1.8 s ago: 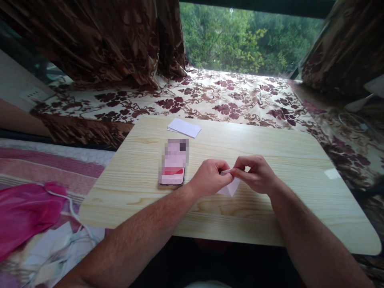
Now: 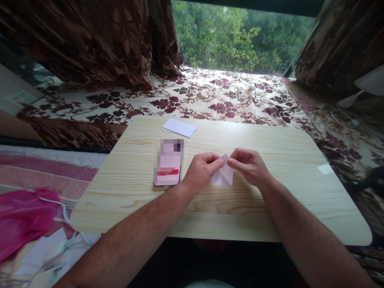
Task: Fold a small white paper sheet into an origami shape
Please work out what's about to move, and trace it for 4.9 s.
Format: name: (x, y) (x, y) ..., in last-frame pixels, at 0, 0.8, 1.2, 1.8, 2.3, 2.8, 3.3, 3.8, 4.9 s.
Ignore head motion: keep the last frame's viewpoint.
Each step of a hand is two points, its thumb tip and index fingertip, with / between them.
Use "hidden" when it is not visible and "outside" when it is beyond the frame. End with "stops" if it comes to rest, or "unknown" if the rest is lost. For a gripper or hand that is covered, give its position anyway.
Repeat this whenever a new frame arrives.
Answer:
small folded white paper: (223, 173) (222, 158) (226, 160) (221, 152) (224, 155) (227, 162) (222, 150) (222, 152) (221, 157)
left hand: (227, 161)/(225, 167) (222, 158)/(219, 149) (220, 155)/(221, 160) (217, 155)/(213, 148) (220, 155)/(217, 152) (221, 158)/(220, 158) (219, 152)/(216, 149) (221, 156)/(219, 157) (217, 158)/(216, 162)
right hand: (227, 161)/(233, 166) (229, 157)/(231, 154) (230, 156)/(232, 153) (233, 155)/(234, 138) (234, 151)/(232, 148) (236, 152)/(235, 151) (232, 155)/(238, 155) (229, 159)/(231, 148) (227, 160)/(227, 157)

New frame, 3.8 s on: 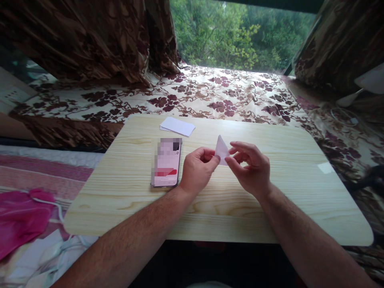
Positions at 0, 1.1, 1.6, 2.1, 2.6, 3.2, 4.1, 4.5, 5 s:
left hand: (221, 156)/(219, 157) (216, 158)/(215, 162) (216, 158)/(216, 161) (217, 157)/(216, 161) (222, 156)/(220, 158) (221, 155)/(218, 158) (223, 160)/(225, 158) stops
right hand: (229, 159)/(231, 147) (226, 160)/(227, 156) (229, 160)/(226, 157) (230, 161)/(227, 164) (227, 163)/(226, 166) (222, 168)/(220, 168) (229, 161)/(226, 159) stops

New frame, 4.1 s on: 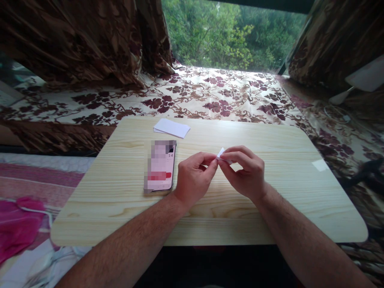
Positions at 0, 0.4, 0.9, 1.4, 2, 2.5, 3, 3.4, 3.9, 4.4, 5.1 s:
small folded white paper: (220, 154) (221, 155) (220, 159) (218, 160) (218, 157) (215, 161) (217, 161) (218, 162) (217, 162) (217, 162) (218, 169)
left hand: (217, 162)/(219, 159) (218, 162)/(221, 160) (218, 162)/(221, 160) (217, 163)/(220, 162) (217, 160)/(216, 160) (215, 154)/(213, 155) (218, 155)/(215, 158) (219, 157)/(217, 159) (218, 157)/(216, 160) (219, 157)/(216, 160) (220, 160)/(216, 163)

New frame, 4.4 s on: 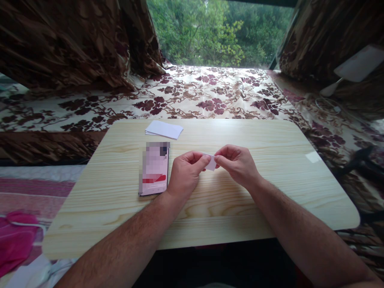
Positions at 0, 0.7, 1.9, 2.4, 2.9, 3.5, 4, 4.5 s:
small folded white paper: (211, 162) (212, 168) (217, 169) (219, 169) (222, 167) (213, 157) stops
left hand: (211, 156)/(210, 160) (213, 159)/(209, 162) (217, 165)/(212, 172) (218, 167)/(213, 177) (219, 167)/(216, 175) (211, 154)/(207, 157) (211, 156)/(209, 158) (213, 157)/(211, 158)
right hand: (215, 159)/(215, 160) (215, 161)/(215, 165) (219, 161)/(219, 163) (220, 160)/(222, 162) (221, 159)/(222, 162) (218, 154)/(219, 156) stops

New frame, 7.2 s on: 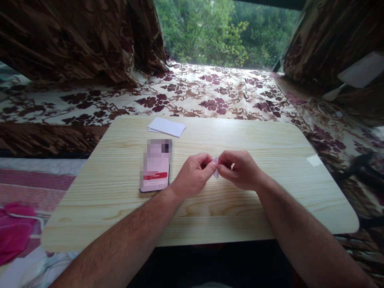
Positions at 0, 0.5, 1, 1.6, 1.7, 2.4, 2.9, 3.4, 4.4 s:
small folded white paper: (216, 168) (216, 169) (216, 173) (215, 173) (216, 173) (215, 174) (217, 175) stops

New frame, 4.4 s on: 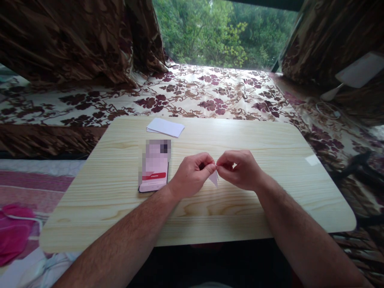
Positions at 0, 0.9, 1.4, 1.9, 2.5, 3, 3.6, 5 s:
small folded white paper: (214, 177) (215, 177) (216, 173) (217, 173) (215, 176) (215, 179) (211, 165) (210, 153)
left hand: (216, 166)/(213, 172) (216, 166)/(213, 171) (216, 166)/(218, 162) (216, 166)/(215, 162) (214, 166)/(213, 173) (213, 168)/(212, 176) (208, 159)/(209, 163) (211, 157)/(207, 152)
right hand: (221, 168)/(221, 171) (222, 167)/(222, 170) (219, 166)/(221, 169) (219, 165)/(221, 168) (219, 166)/(219, 169) (220, 170)/(220, 172) (236, 259)/(237, 269) (215, 153)/(216, 152)

